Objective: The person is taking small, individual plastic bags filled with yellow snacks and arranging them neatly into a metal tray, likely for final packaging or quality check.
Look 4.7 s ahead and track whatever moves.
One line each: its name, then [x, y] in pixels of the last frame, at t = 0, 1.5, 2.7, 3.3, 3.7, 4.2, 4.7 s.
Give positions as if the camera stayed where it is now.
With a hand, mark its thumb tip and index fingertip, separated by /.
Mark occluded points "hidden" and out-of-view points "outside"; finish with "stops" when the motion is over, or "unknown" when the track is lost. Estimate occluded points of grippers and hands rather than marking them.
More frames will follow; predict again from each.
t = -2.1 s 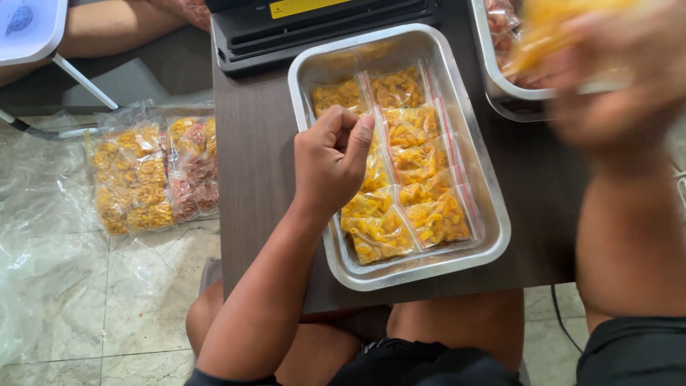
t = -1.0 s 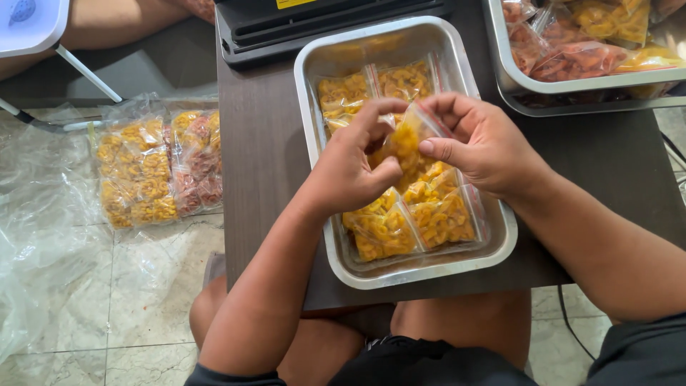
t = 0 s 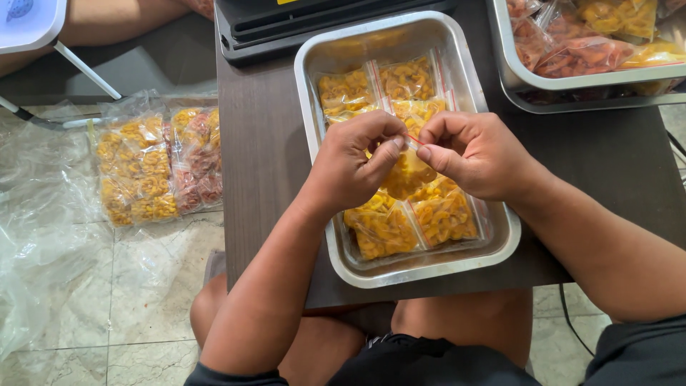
small zip bag of yellow snacks: [408, 169] [409, 134] [409, 137] [415, 128] [414, 129] [421, 146] [423, 140]
left hand: [399, 137]/[408, 141] [409, 163]/[399, 108] [412, 149]/[399, 96] [411, 158]/[401, 139] [402, 153]/[395, 125] [405, 144]/[397, 95] [420, 163]/[415, 146]
right hand: [419, 151]/[421, 156] [445, 110]/[440, 120] [414, 156]/[427, 85] [434, 141]/[432, 101] [428, 147]/[432, 88] [433, 180]/[420, 121] [421, 175]/[409, 154]

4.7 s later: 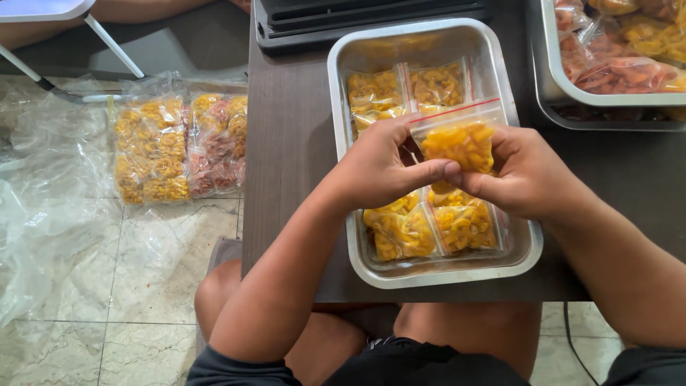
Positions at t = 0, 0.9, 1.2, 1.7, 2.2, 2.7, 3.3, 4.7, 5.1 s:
small zip bag of yellow snacks: [458, 145] [432, 121] [426, 146] [442, 87] [432, 70] [436, 74] [414, 69] [421, 69] [421, 69]
left hand: [455, 168]/[450, 150] [427, 118]/[414, 114] [434, 133]/[412, 92] [428, 170]/[404, 176] [419, 177]/[395, 187] [424, 177]/[403, 183] [420, 178]/[404, 183] [410, 134]/[438, 85] [396, 115]/[379, 40]
right hand: [451, 180]/[439, 158] [445, 166]/[473, 116] [448, 169]/[452, 152] [455, 102]/[461, 99] [442, 100]/[443, 86] [446, 90]/[442, 71] [401, 117]/[411, 83] unknown

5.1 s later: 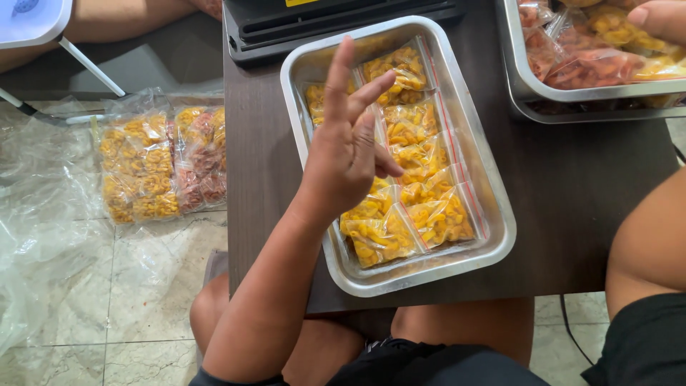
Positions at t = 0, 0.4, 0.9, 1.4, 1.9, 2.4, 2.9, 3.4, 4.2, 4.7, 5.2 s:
small zip bag of yellow snacks: hidden [419, 111] [392, 94] [378, 134] [384, 129] [396, 127] [384, 111] [381, 131] [382, 131] [373, 126] [375, 123]
left hand: [372, 120]/[347, 46] [349, 106]/[342, 57] [361, 94]/[367, 93] [359, 102]/[366, 96] [373, 104]/[377, 107] [378, 115]/[369, 130] [353, 94]/[351, 111] [376, 107]/[373, 116] [372, 112]/[370, 123] [359, 104]/[354, 117] [353, 106]/[350, 115]
right hand: [637, 55]/[631, 29] [416, 149]/[403, 120] [395, 105]/[397, 95] [377, 121]/[399, 121] [388, 102]/[391, 108] [404, 91]/[402, 99] [413, 73]/[411, 88] [383, 109]/[388, 115] [386, 111]/[388, 115] [385, 109]/[387, 111] [398, 96]/[391, 97]

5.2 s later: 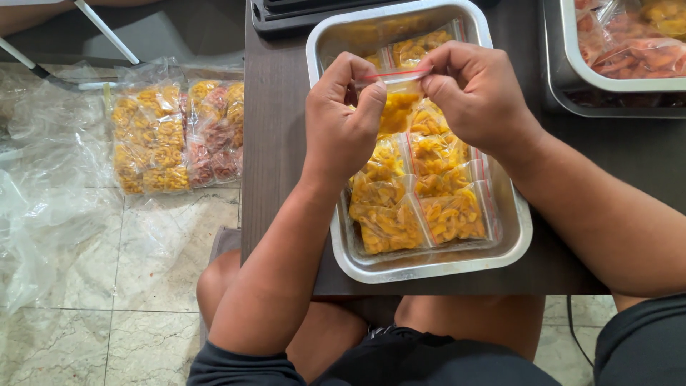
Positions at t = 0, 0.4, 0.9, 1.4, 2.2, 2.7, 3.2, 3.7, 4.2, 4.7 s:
small zip bag of yellow snacks: [399, 104] [395, 102] [393, 111] [414, 110] [420, 85] [413, 54] [379, 71] [386, 87] [434, 69] [419, 55]
left hand: [378, 84]/[374, 93] [378, 84]/[372, 94] [391, 92]/[384, 100] [395, 107]/[389, 110] [433, 122]/[418, 112] [401, 87]/[394, 78] [371, 66]/[363, 55] [392, 73]/[368, 61] [420, 97]/[401, 68] [392, 89]/[384, 87]
right hand: [423, 78]/[417, 78] [421, 70]/[420, 79] [417, 88]/[414, 90] [423, 78]/[424, 79] [447, 51]/[450, 50] [443, 42]/[452, 55] [457, 40]/[452, 96] [412, 88]/[406, 96] [435, 76]/[427, 55] [424, 72]/[435, 41]

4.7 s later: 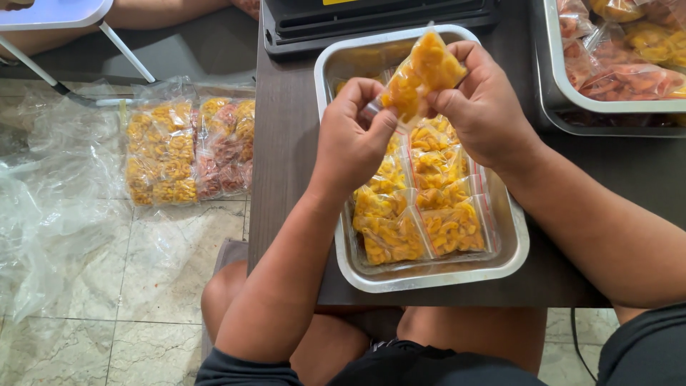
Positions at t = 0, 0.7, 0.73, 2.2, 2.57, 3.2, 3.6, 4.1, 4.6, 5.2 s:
small zip bag of yellow snacks: [419, 79] [415, 96] [418, 96] [414, 119] [397, 109] [410, 112] [421, 108] [419, 134] [410, 124] [400, 113]
left hand: [394, 109]/[387, 108] [389, 121]/[396, 81] [394, 120]/[400, 84] [411, 111]/[403, 114] [385, 95]/[385, 99] [401, 103]/[403, 96] [407, 107]/[409, 113] [391, 98]/[393, 113] [413, 110]/[407, 121] [397, 102]/[394, 101]
right hand: [424, 94]/[434, 66] [429, 92]/[431, 81] [428, 93]/[430, 81] [428, 97]/[422, 80] [406, 115]/[405, 112] [418, 109]/[414, 101] [438, 90]/[431, 82] [429, 85]/[415, 110] [430, 84]/[415, 103] [412, 118]/[415, 76]

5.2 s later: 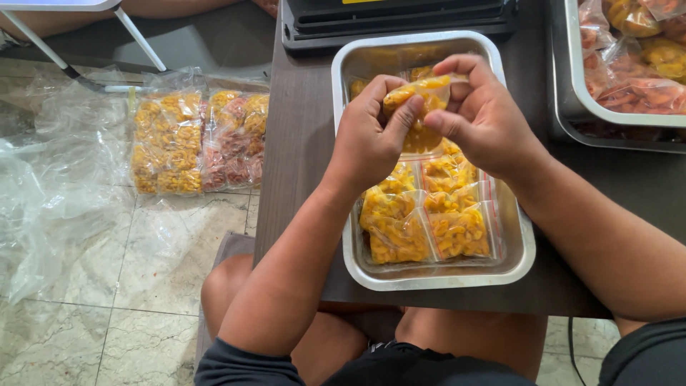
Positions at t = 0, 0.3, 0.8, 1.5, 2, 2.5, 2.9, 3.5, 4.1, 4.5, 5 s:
small zip bag of yellow snacks: [419, 114] [419, 111] [430, 123] [421, 90] [442, 102] [435, 109] [418, 104] [423, 93] [436, 103] [431, 114] [431, 122]
left hand: [419, 102]/[415, 101] [403, 88]/[416, 103] [425, 104]/[412, 71] [404, 112]/[385, 52] [429, 111]/[419, 122] [426, 109]/[401, 129] [408, 100]/[409, 90] [408, 88]/[396, 115] [427, 109]/[418, 117] [438, 114]/[435, 99] [431, 122]/[431, 104]
right hand: [431, 119]/[436, 78] [429, 117]/[429, 113] [439, 109]/[435, 94] [442, 102]/[436, 88] [449, 102]/[451, 72] [445, 100]/[453, 72] [424, 111]/[429, 99] [435, 113]/[443, 68] [444, 104]/[428, 95] [446, 107]/[439, 115] [433, 132]/[433, 115]

